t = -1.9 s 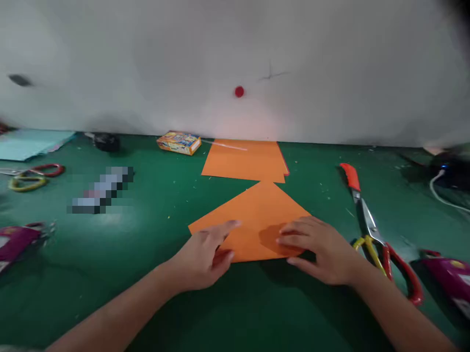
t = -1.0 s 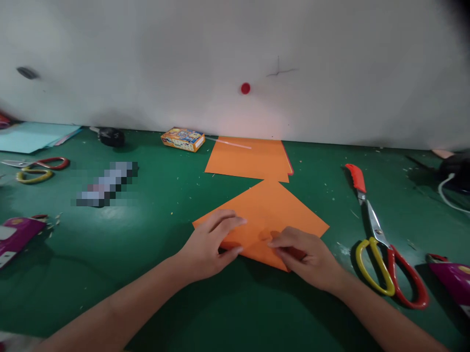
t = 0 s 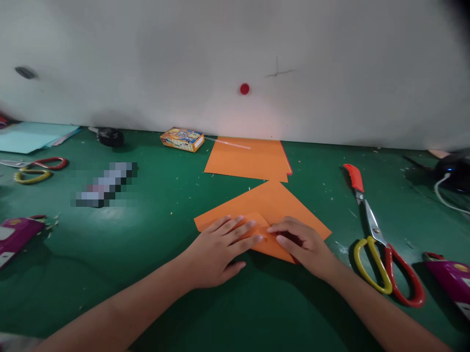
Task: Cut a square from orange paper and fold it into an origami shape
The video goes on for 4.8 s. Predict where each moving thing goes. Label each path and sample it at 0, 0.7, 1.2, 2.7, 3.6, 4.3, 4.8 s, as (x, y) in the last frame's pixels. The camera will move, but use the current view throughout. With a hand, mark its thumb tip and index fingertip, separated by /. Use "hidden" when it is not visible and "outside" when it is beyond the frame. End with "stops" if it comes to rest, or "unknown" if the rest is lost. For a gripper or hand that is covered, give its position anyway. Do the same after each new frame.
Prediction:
left hand: (243, 262)/(261, 238) (245, 265)/(259, 243) (245, 271)/(261, 249) (246, 268)/(261, 245) (243, 253)/(256, 232) (248, 259)/(256, 235) (246, 257)/(254, 231)
right hand: (277, 235)/(268, 233) (282, 239)/(262, 238) (281, 235)/(263, 233) (271, 251)/(257, 235) (273, 237)/(258, 228) (272, 236)/(257, 225) (272, 236)/(258, 223)

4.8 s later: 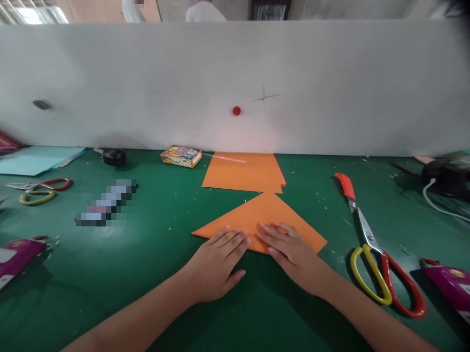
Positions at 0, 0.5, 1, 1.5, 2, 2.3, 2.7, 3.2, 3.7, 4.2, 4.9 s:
right hand: (270, 249)/(255, 236) (270, 249)/(258, 234) (269, 249)/(258, 232) (270, 247)/(259, 232) (269, 247)/(260, 231) (269, 246)/(261, 226) (268, 250)/(260, 227) (277, 249)/(265, 235) stops

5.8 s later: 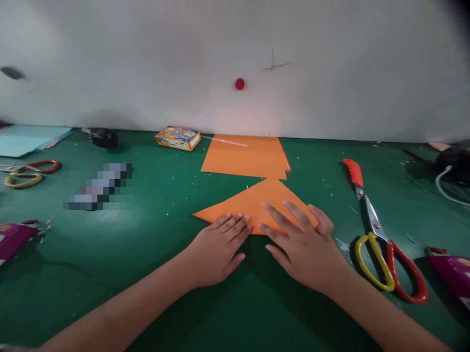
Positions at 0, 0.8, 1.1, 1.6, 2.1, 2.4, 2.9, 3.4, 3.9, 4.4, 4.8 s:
left hand: (244, 255)/(252, 228) (245, 256)/(252, 228) (244, 256)/(252, 228) (244, 256)/(251, 228) (244, 255)/(254, 227) (244, 256)/(252, 228) (244, 256)/(250, 227) (202, 246)/(203, 212) (190, 229)/(195, 217) (191, 229)/(193, 228) (193, 231)/(194, 235)
right hand: (267, 245)/(261, 227) (263, 248)/(254, 232) (273, 250)/(262, 237) (306, 257)/(292, 245) (320, 259)/(310, 251) (297, 254)/(288, 242) (269, 259)/(254, 232) (270, 260)/(255, 233) (270, 260)/(254, 233) (274, 254)/(257, 236) (276, 242)/(266, 224)

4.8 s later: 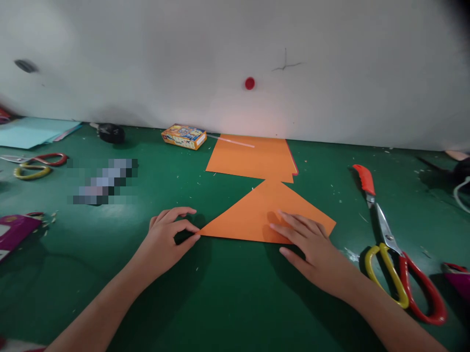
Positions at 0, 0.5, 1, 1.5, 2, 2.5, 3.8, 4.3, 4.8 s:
left hand: (196, 232)/(196, 235) (198, 237)/(194, 240) (201, 237)/(201, 235) (203, 237)/(201, 238) (203, 234)/(197, 248) (206, 242)/(200, 249) (206, 242)/(195, 261) (203, 236)/(192, 257) (195, 228)/(187, 242)
right hand: (281, 247)/(270, 228) (285, 241)/(275, 219) (283, 243)/(275, 222) (282, 243)/(274, 223) (283, 243)/(273, 222) (280, 246)/(270, 226) (267, 261)/(256, 233) (268, 257)/(257, 233) (269, 257)/(257, 233)

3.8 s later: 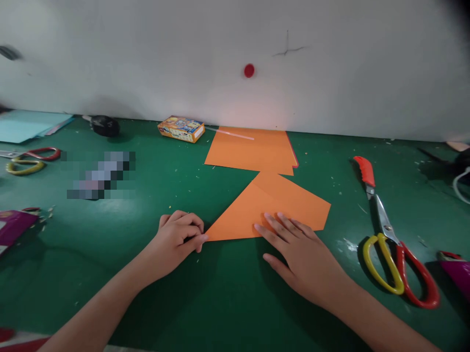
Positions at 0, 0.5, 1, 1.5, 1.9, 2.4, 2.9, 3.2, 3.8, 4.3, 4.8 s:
left hand: (206, 235)/(195, 253) (202, 229)/(192, 250) (195, 222)/(186, 235) (208, 238)/(200, 242) (206, 229)/(208, 232) (211, 238)/(200, 244) (211, 232)/(206, 243) (214, 228)/(210, 240) (211, 223)/(212, 242) (211, 219)/(207, 245) (216, 227)/(207, 246)

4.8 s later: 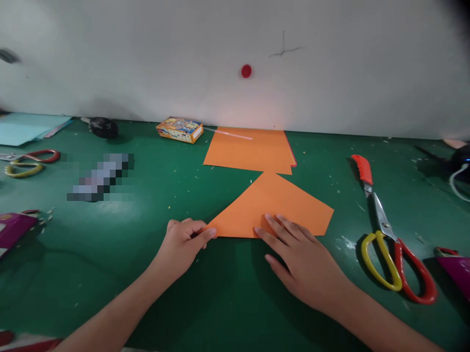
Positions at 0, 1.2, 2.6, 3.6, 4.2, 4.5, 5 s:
folded orange paper sheet: (269, 207) (272, 208) (259, 204) stops
left hand: (215, 227)/(206, 246) (216, 230)/(211, 254) (199, 215)/(197, 238) (195, 236)/(186, 249) (195, 240)/(187, 253) (191, 230)/(186, 245) (210, 240)/(213, 244)

